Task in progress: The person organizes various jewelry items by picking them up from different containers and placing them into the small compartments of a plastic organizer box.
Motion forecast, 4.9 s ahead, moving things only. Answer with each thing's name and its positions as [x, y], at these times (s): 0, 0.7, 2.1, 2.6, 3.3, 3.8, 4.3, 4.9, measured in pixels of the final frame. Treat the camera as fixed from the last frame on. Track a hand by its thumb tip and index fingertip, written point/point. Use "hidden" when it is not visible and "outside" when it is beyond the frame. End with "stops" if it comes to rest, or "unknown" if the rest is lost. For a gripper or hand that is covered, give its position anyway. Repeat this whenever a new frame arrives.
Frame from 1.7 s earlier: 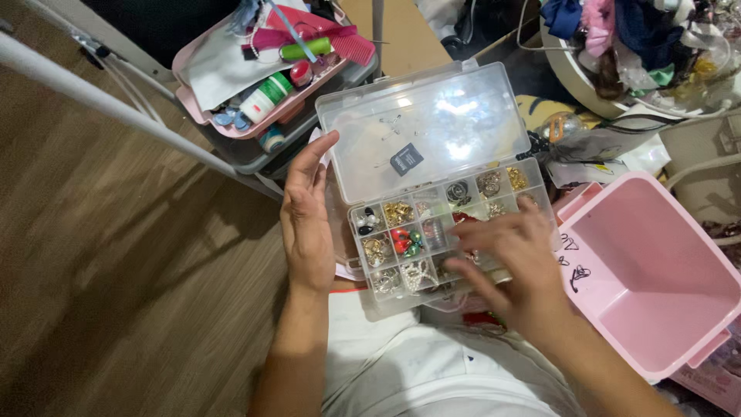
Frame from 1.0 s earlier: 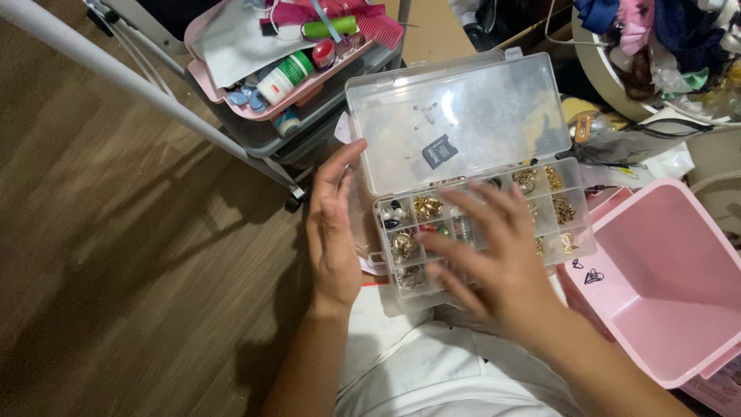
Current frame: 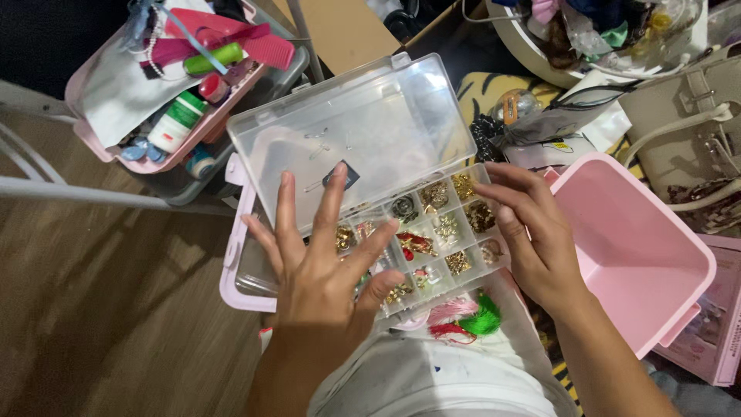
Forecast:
black SD card: [344, 176] [344, 176] [381, 258] [387, 257] [397, 251] stops
pink tray of toiletries and combs: [171, 90] [171, 90] [171, 90] [171, 90] [171, 90] [171, 90] [171, 90] [186, 88]
left hand: [400, 272]/[392, 235] [325, 229]/[326, 185] [340, 250]/[334, 228] [359, 256]/[355, 231] [428, 222]/[430, 202] [510, 185]/[513, 129] [211, 171]/[182, 144] [164, 155]/[193, 146]
right hand: [500, 208]/[480, 188] [467, 252]/[447, 217] [406, 266]/[387, 247] [415, 291]/[404, 273] [486, 272]/[480, 247] [516, 192]/[512, 158] [340, 101]/[312, 59] [255, 30]/[275, 7]

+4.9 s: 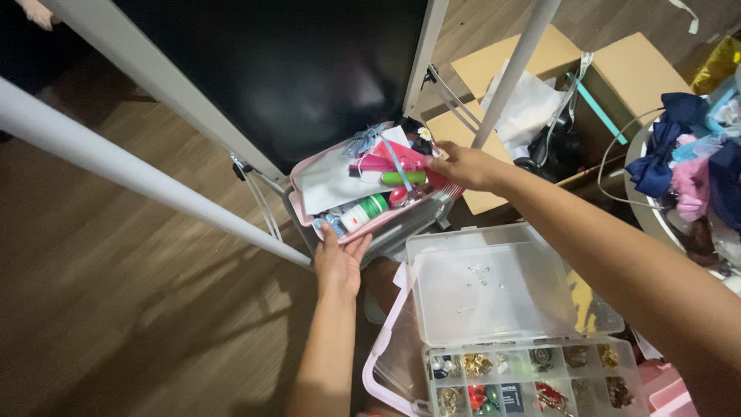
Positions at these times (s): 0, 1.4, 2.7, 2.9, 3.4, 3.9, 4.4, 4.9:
pink tray of toiletries and combs: [365, 188] [382, 172] [367, 187] [387, 209] stops
clear flower-shaped container: hidden hidden [570, 253] [583, 321] outside outside outside outside
left hand: [322, 225]/[339, 222] [319, 229]/[340, 209] [321, 222]/[325, 213] [327, 262]/[312, 244] [489, 414]/[557, 391] outside/[536, 416] outside outside
right hand: [426, 161]/[441, 144] [388, 185]/[380, 155] [576, 285]/[604, 220] [563, 351]/[600, 285] outside/[585, 400] outside outside outside

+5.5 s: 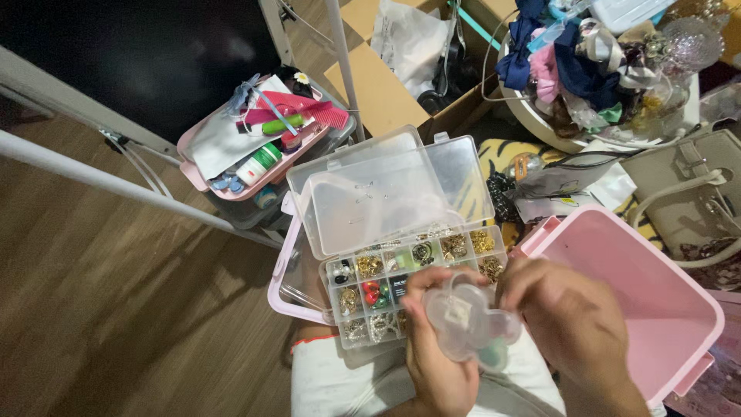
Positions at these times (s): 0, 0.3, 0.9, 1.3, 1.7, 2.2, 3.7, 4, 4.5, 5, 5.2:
clear flower-shaped container: [467, 321] [486, 344] [496, 327] [445, 300] [429, 293] [413, 289] [359, 265] [271, 226] [230, 140] [211, 135] [211, 135]
tiny clear earring box: [459, 310] hidden hidden hidden hidden hidden [422, 270] [437, 252] [448, 221] [421, 232] [402, 239]
tiny clear lid with white label: hidden hidden hidden hidden hidden hidden [424, 268] [438, 250] [450, 221] [423, 233] [410, 238]
left hand: [399, 302]/[449, 275] [418, 293]/[490, 280] [444, 302]/[467, 283] [385, 281]/[420, 258] [365, 272]/[424, 262] [351, 288]/[385, 258] [302, 246]/[349, 232] [224, 218]/[266, 193] [242, 143]/[223, 146] [326, 223]/[317, 185] [413, 269]/[397, 216]
right hand: [551, 280]/[517, 307] [510, 340]/[521, 334] [477, 337]/[476, 292] [440, 315]/[450, 281] [503, 275]/[499, 267] [445, 319]/[445, 285] [442, 290]/[443, 269] [456, 263]/[463, 246] [460, 236]/[468, 219] [427, 247]/[433, 232] [416, 259]/[421, 239]

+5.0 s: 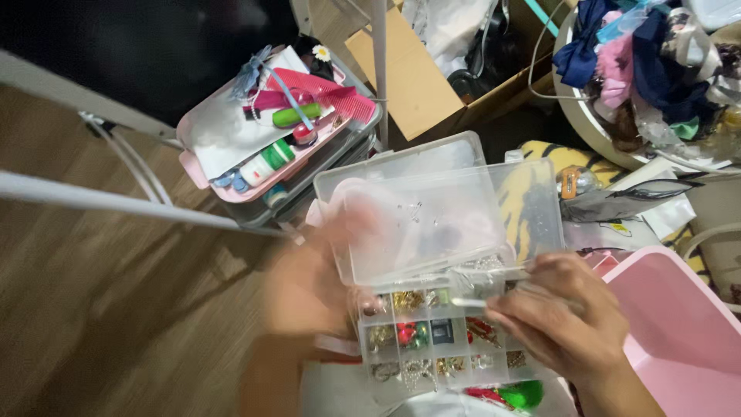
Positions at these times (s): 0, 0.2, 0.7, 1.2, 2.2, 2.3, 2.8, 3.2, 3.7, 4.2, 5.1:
tiny clear earring box: [475, 290] [453, 299] [326, 250] [348, 246] [351, 242] [350, 242] [382, 274] [344, 255] [349, 253] [359, 255] [379, 258]
tiny clear lid with white label: [475, 286] [460, 294] [478, 247] [468, 231] [468, 231] [468, 231] hidden hidden hidden hidden [435, 213]
left hand: [360, 269]/[352, 217] [462, 338]/[448, 268] [337, 272]/[317, 234] [355, 263]/[340, 228] [351, 257]/[341, 224] [350, 257]/[340, 226] [397, 292]/[376, 254] [362, 275]/[335, 242] [361, 273]/[335, 242] [373, 278]/[344, 244] [390, 278]/[367, 246]
right hand: [480, 309]/[493, 296] [467, 325]/[479, 308] [483, 267]/[461, 224] [380, 309]/[392, 288] [389, 289]/[392, 275] [392, 297]/[392, 280] [407, 285]/[409, 269] [423, 255]/[416, 242] [405, 269]/[408, 256] [409, 260]/[412, 253] [458, 228]/[449, 216]

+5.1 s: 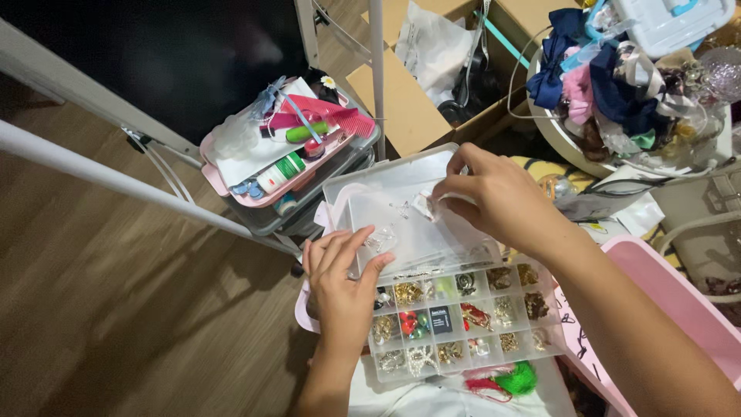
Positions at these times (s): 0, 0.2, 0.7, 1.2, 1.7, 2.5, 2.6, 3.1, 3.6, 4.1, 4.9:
tiny clear earring box: [381, 240] [386, 240] [385, 239] [383, 242] [387, 243] [391, 246] stops
left hand: [391, 256]/[370, 231] [397, 258]/[378, 233] [398, 256]/[377, 232] [395, 259]/[375, 233] [397, 262]/[377, 236] [399, 265]/[384, 241] stops
right hand: [445, 208]/[437, 199] [444, 215]/[447, 195] [422, 209]/[417, 197] [426, 219]/[424, 211] [438, 235]/[437, 226] [429, 227]/[427, 219] [429, 226]/[427, 211] [411, 212]/[410, 205] [406, 235]/[401, 229] [395, 221]/[382, 209] [412, 252]/[405, 242]

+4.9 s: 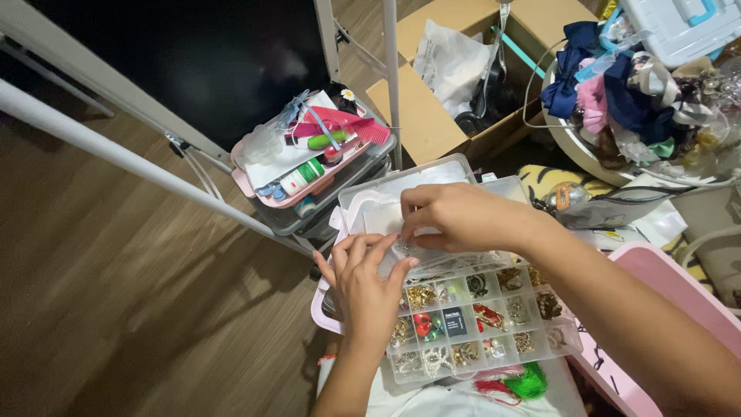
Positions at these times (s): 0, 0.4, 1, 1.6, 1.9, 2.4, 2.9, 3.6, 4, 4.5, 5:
tiny clear earring box: [405, 248] [408, 245] [402, 251] [447, 269] [451, 273] [461, 271] [487, 263] [633, 364] [629, 353] [634, 362] [565, 356]
tiny clear lid with white label: hidden [477, 215] [418, 245] [462, 267] [501, 272] [468, 269] [492, 262] [635, 362] [632, 352] [637, 361] hidden
left hand: [415, 265]/[395, 240] [412, 264]/[399, 241] [413, 267]/[397, 243] [447, 286]/[428, 242] [442, 277]/[435, 245] [449, 273]/[443, 240] [474, 276]/[468, 254] [631, 367]/[624, 355] [630, 358]/[620, 348] [633, 373]/[621, 358] [575, 374]/[574, 352]
right hand: [422, 249]/[416, 240] [489, 231]/[483, 199] [427, 264]/[420, 237] [473, 283]/[483, 265] [483, 295]/[495, 260] [490, 284]/[490, 245] [516, 274]/[514, 248] [647, 367]/[633, 342] [600, 370]/[600, 371] [588, 342]/[594, 345] [581, 335]/[572, 320]

